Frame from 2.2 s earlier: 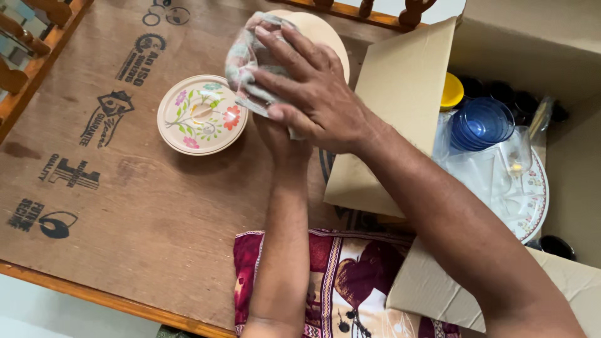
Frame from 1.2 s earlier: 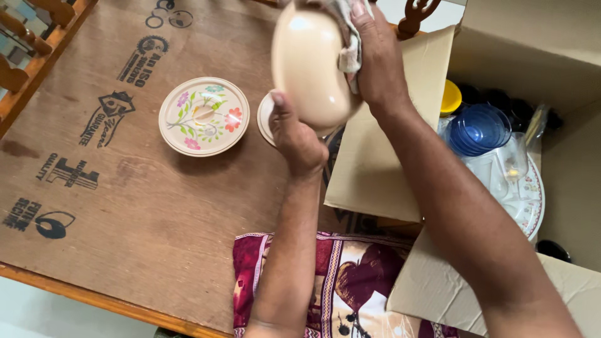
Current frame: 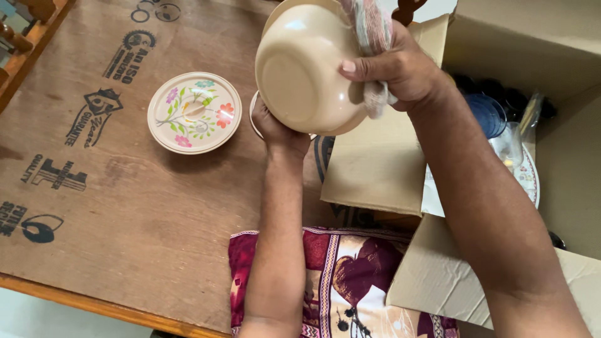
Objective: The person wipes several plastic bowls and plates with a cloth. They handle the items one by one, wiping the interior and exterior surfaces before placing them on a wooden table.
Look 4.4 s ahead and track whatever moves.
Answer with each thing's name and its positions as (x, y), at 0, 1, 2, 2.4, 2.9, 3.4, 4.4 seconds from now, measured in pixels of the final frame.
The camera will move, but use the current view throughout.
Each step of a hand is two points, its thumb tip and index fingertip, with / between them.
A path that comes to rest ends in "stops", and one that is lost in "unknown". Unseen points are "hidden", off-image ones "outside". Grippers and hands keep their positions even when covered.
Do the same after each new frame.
beige plastic bowl: (312, 68) (292, 36) (306, 70) (301, 81) (305, 76) (335, 74) (292, 72)
pink and grey wiping cloth: (373, 42) (329, 28) (285, 44) (291, 91) (304, 42) (353, 17) (305, 75)
left hand: (270, 88)/(285, 72) (242, 89)/(249, 75) (261, 92)/(285, 61) (240, 101)/(263, 66) (278, 110)/(290, 70) (361, 137)/(297, 45) (277, 101)/(278, 59)
right hand: (347, 70)/(335, 33) (300, 60)/(303, 55) (286, 77)/(275, 77) (316, 96)/(304, 89) (327, 67)/(321, 53) (353, 20)/(328, 32) (329, 132)/(306, 86)

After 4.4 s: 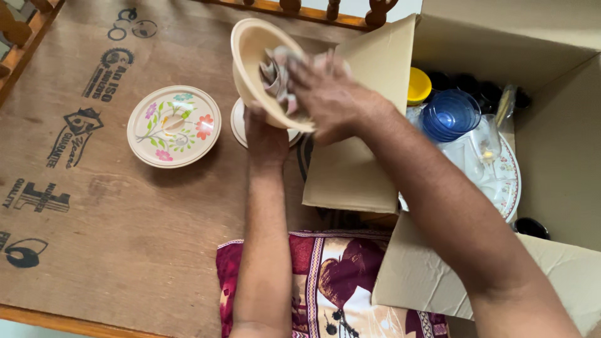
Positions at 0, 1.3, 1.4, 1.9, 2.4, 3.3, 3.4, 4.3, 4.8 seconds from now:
beige plastic bowl: (268, 75) (285, 89) (302, 109) (300, 79) (311, 67) (249, 71) (264, 78) (259, 64) (287, 82)
pink and grey wiping cloth: (282, 77) (276, 59) (282, 69) (314, 52) (301, 66) (277, 91) (290, 72) (293, 81) (282, 47)
left hand: (254, 105)/(254, 63) (240, 102)/(267, 77) (249, 106)/(277, 82) (285, 115)/(285, 80) (349, 125)/(271, 56) (207, 100)/(224, 57) (214, 102)/(229, 59) (270, 108)/(221, 68) (249, 102)/(255, 67)
right hand: (311, 133)/(284, 88) (303, 78)/(284, 62) (297, 73)/(286, 63) (304, 34)/(310, 23) (318, 48)/(304, 53) (309, 132)/(278, 101) (324, 113)/(285, 88) (275, 96)/(266, 92) (301, 53)/(293, 40)

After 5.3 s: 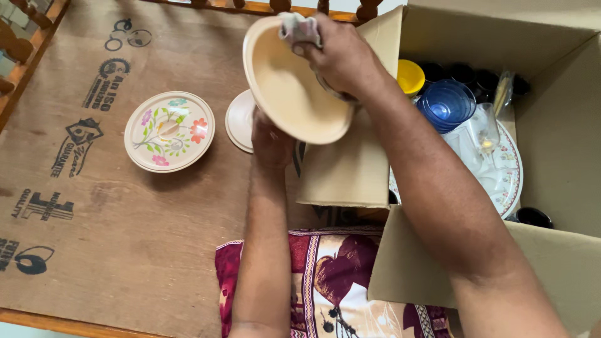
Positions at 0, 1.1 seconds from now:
beige plastic bowl: (297, 80) (310, 80)
pink and grey wiping cloth: (300, 34) (321, 37)
left hand: (273, 113)/(273, 74) (341, 132)/(269, 68)
right hand: (295, 56)/(298, 40) (333, 9)/(293, 41)

